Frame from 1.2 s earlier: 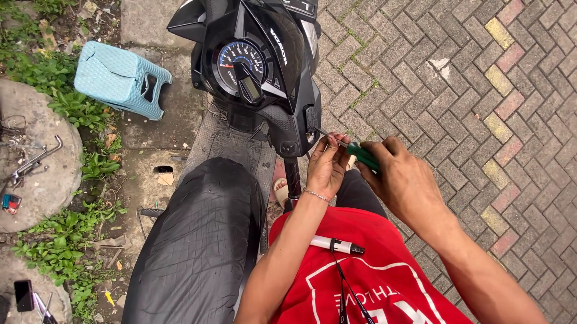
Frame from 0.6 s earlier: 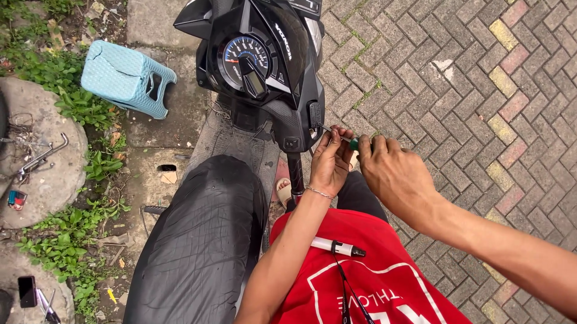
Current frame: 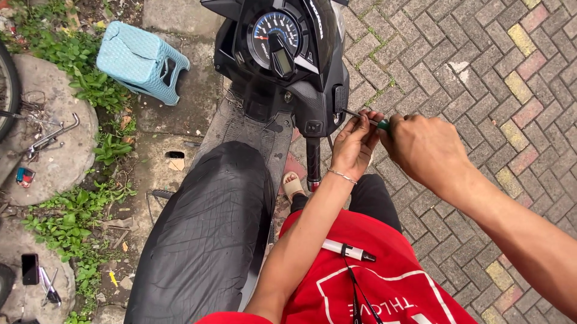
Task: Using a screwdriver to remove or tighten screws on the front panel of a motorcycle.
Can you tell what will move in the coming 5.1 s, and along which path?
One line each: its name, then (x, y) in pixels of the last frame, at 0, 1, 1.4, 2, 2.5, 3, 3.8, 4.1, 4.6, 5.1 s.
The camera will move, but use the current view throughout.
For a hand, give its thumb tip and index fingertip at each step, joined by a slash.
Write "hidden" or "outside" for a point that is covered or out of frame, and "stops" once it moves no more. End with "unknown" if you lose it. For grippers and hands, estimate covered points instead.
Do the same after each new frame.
green-handled screwdriver: (379, 123) (384, 110) (381, 117) (393, 109) (384, 123) (377, 129) (389, 115) (380, 123) (378, 120) (383, 111)
left hand: (365, 117)/(368, 112) (380, 123)/(370, 108) (375, 127)/(360, 112) (374, 154)/(373, 147) (370, 120)/(383, 105) (366, 127)/(375, 110) (375, 123)/(387, 114) (363, 114)/(377, 110) (365, 112)/(382, 105) (368, 115)/(376, 101)
right hand: (394, 142)/(401, 140) (389, 129)/(409, 134) (396, 130)/(403, 119) (398, 123)/(419, 130) (402, 133)/(403, 120) (404, 150)/(393, 126) (397, 130)/(407, 133) (398, 136)/(401, 125) (401, 134)/(397, 118) (391, 115)/(406, 119)

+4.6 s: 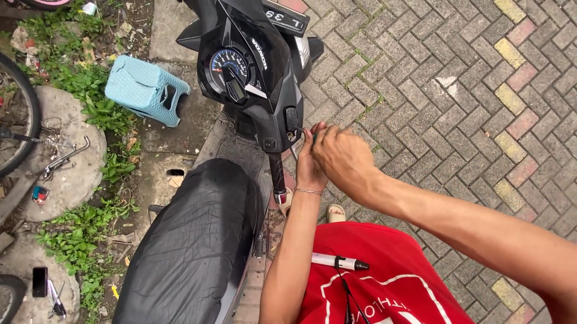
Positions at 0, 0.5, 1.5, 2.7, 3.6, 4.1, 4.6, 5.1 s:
green-handled screwdriver: (316, 137) (320, 128) (321, 131) (313, 136) (356, 151) (327, 166) (317, 155) (308, 141)
left hand: (308, 129)/(323, 123) (311, 132)/(319, 120) (313, 133)/(319, 125) (309, 134)/(315, 127) (303, 141)/(303, 125) (283, 186)/(280, 175) outside outside
right hand: (331, 148)/(331, 134) (321, 132)/(337, 135) (321, 134)/(337, 141) (323, 145)/(331, 146) (359, 166)/(366, 174) (321, 174)/(331, 173) (322, 156)/(326, 149) (316, 149)/(312, 128)

